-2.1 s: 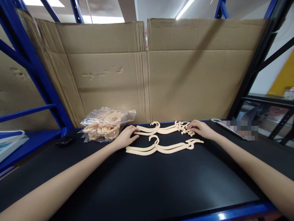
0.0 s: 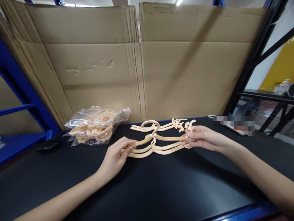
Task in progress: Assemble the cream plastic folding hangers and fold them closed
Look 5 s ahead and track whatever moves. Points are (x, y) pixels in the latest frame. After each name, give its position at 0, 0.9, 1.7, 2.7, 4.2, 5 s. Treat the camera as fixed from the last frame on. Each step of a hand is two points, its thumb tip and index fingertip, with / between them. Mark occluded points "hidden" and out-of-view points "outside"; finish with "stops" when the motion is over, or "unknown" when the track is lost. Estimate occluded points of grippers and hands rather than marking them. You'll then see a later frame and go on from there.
cream plastic hanger body: (154, 136) (150, 129) (152, 131) (155, 145) (154, 142) (154, 142)
curved cream hanger end piece: (190, 127) (194, 122) (194, 125) (191, 139) hidden (192, 137)
left hand: (132, 146)/(138, 144) (133, 146)/(137, 140) (125, 140)/(128, 142) (128, 155)/(129, 160) (134, 155)/(142, 146) (125, 142)/(119, 148)
right hand: (187, 135)/(188, 136) (184, 131)/(185, 129) (195, 121)/(192, 121) (193, 145)/(195, 145) (176, 149)/(170, 143) (192, 122)/(190, 124)

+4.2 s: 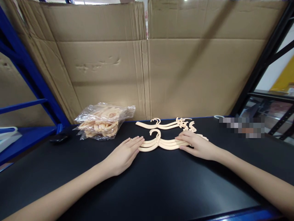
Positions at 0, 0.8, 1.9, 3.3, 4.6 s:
cream plastic hanger body: (158, 126) (158, 126) (158, 126) (158, 126) (158, 116)
curved cream hanger end piece: (192, 126) (192, 126) (192, 126) (193, 127) (203, 112)
left hand: (139, 151)/(147, 142) (130, 137)/(125, 143) (129, 139)/(130, 141) (137, 141)/(141, 131) (146, 120)/(146, 119)
right hand: (181, 147)/(174, 141) (198, 121)/(195, 123) (200, 121)/(197, 122) (195, 124)/(192, 124) (200, 114)/(204, 120)

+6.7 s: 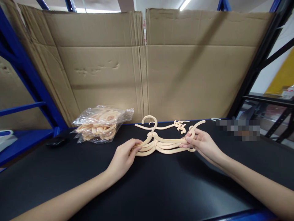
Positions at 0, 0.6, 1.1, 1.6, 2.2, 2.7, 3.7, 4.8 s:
cream plastic hanger body: (153, 135) (145, 127) (155, 155) (156, 151) stops
cream plastic hanger body: (154, 128) (154, 128) (154, 128) (154, 128) (154, 128) (154, 128) (154, 128) (155, 116)
curved cream hanger end piece: (196, 127) (189, 130) (196, 149) (194, 147) (198, 145) stops
curved cream hanger end piece: hidden hidden (191, 131) (191, 131) (191, 132) (192, 131) (190, 133) (216, 110)
left hand: (140, 146)/(143, 146) (134, 140)/(134, 141) (137, 162)/(135, 167) (140, 159)/(137, 163) (137, 149)/(134, 154) (124, 143)/(126, 144) (144, 151)/(145, 139) (146, 121)/(146, 122)
right hand: (184, 137)/(187, 136) (194, 128)/(191, 127) (197, 148)/(198, 147) (195, 147)/(196, 146) (194, 130)/(188, 130) (196, 128)/(191, 129) (191, 132)/(187, 133) (217, 111)/(211, 111)

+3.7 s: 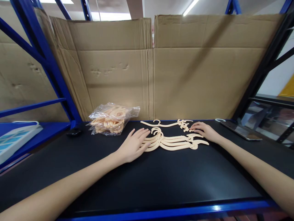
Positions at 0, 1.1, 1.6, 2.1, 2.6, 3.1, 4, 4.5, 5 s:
cream plastic hanger body: (159, 125) (160, 113) (155, 123) (153, 123) (149, 129) (155, 137) (155, 139) (156, 139) (155, 133)
curved cream hanger end piece: (192, 130) (219, 109) (234, 120) (224, 100) (187, 130) (191, 128) (185, 133) (188, 130) (192, 127)
left hand: (149, 143)/(150, 133) (152, 118)/(152, 118) (145, 133)/(145, 133) (145, 134)/(143, 133) (141, 139)/(140, 139) (145, 143)/(146, 141) (145, 145)/(147, 142) stops
right hand: (193, 129)/(189, 130) (219, 110)/(214, 110) (231, 121)/(232, 120) (226, 101)/(221, 102) (187, 129)/(186, 129) (185, 138)/(187, 137) (183, 141)/(184, 144) (183, 139)/(185, 140) (183, 138)/(186, 138)

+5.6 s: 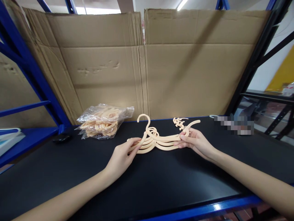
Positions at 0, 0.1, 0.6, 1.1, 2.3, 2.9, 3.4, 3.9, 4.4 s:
cream plastic hanger body: (147, 131) (147, 131) (148, 134) (155, 145) (157, 144) (157, 140) (157, 139) stops
curved cream hanger end piece: (190, 126) (191, 127) (193, 145) (203, 156) (199, 140) (197, 137) (198, 137) (198, 136) hidden
left hand: (141, 146)/(142, 142) (140, 146)/(142, 142) (139, 147)/(141, 145) (143, 155)/(147, 154) (152, 154)/(150, 139) (150, 148)/(149, 134) unknown
right hand: (180, 136)/(183, 136) (181, 135)/(182, 133) (197, 131)/(194, 129) (195, 158)/(192, 153) (170, 148)/(171, 133) (169, 144)/(170, 130) (169, 144)/(171, 130) (170, 144)/(171, 130) (182, 127)/(188, 134)

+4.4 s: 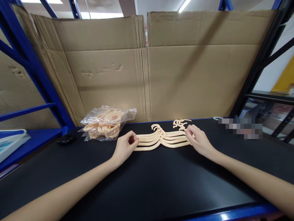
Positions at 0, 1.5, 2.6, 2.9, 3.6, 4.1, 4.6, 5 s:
curved cream hanger end piece: (186, 121) (186, 121) (186, 121) (185, 120) (181, 120) (176, 116) (144, 147) (129, 135)
left hand: (138, 138)/(135, 142) (134, 137)/(136, 131) (146, 144)/(147, 143) (148, 147)/(145, 154) (146, 150)/(152, 149) (148, 150)/(153, 149) (155, 151)/(154, 148) (141, 136)/(141, 139)
right hand: (186, 130)/(192, 137) (196, 130)/(202, 133) (186, 128)/(182, 126) (191, 120)/(189, 121) (179, 121)/(181, 121) (180, 117)/(179, 117) (152, 153)/(155, 157) (168, 139)/(169, 141)

